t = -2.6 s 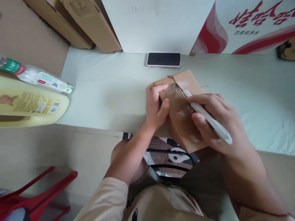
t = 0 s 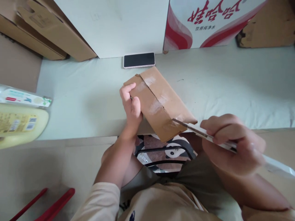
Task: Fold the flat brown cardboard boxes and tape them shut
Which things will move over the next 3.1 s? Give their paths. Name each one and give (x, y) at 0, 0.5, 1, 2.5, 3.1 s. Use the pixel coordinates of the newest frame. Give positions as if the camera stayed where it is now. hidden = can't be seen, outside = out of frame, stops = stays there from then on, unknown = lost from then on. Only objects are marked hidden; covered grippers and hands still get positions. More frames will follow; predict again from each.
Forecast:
white utility knife: hidden (228, 144) (245, 152) (219, 151) (228, 160)

